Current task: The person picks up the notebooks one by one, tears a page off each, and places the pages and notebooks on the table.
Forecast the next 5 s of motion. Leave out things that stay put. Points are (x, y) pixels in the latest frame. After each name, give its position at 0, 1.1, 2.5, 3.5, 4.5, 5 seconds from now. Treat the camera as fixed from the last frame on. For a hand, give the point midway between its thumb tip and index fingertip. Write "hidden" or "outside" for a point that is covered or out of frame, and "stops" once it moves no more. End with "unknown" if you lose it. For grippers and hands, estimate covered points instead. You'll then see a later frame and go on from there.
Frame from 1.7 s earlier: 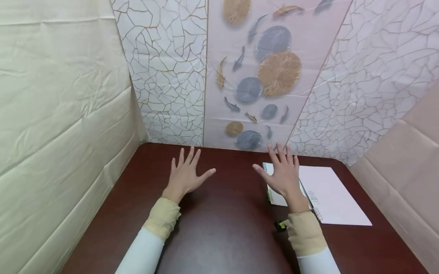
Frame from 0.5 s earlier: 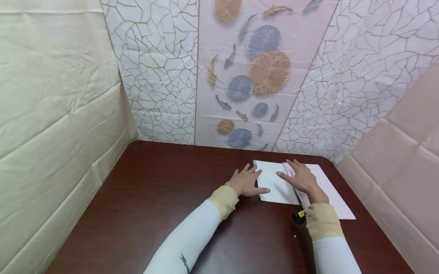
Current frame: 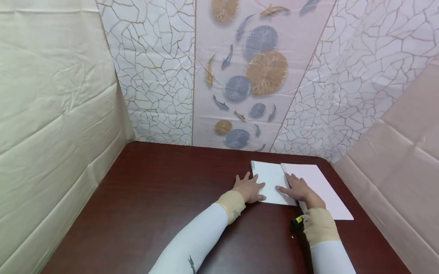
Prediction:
small spiral notebook with translucent cover: (272, 183) (231, 186) (209, 187) stops
large pale pink notebook: (316, 190) (309, 200) (289, 197) stops
left hand: (269, 189) (227, 192) (214, 191) (226, 180) (231, 178) (233, 180)
right hand: (285, 179) (279, 183) (244, 170) (237, 180) stops

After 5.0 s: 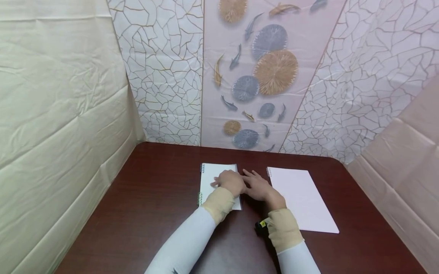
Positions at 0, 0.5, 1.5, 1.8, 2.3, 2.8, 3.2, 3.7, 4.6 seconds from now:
small spiral notebook with translucent cover: (219, 186) (221, 185) (218, 186) (216, 185) (210, 186) stops
left hand: (242, 181) (239, 177) (203, 165) (189, 164) (172, 173) (169, 185) (168, 184) (207, 171) (215, 178)

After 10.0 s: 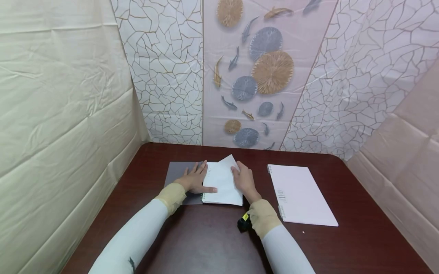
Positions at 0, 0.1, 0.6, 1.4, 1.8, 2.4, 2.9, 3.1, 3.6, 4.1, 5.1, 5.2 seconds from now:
white notebook page: (224, 181) (224, 181) (225, 181) (227, 178) (239, 172) (256, 174) (257, 180) stops
right hand: (239, 163) (239, 163) (240, 162) (240, 166) (252, 160) (269, 162) (270, 168) (269, 171) (267, 175) (269, 169) (238, 161) (234, 164)

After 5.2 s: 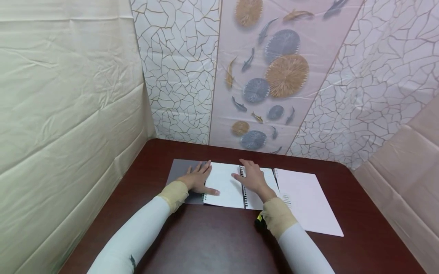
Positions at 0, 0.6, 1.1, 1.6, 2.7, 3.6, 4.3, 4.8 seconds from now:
left hand: (220, 178) (220, 178) (219, 174) (195, 162) (184, 168) (180, 169) (179, 172) (187, 165)
right hand: (241, 166) (233, 179) (233, 181) unknown

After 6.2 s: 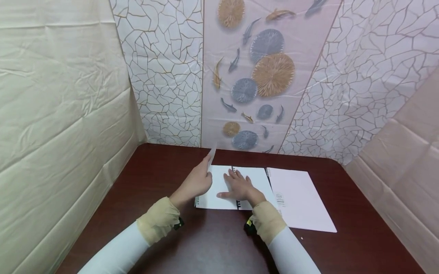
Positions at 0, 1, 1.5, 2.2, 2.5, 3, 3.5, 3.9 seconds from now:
left hand: (214, 161) (233, 175) (235, 180) (229, 188) (233, 197) (231, 171) (215, 153) unknown

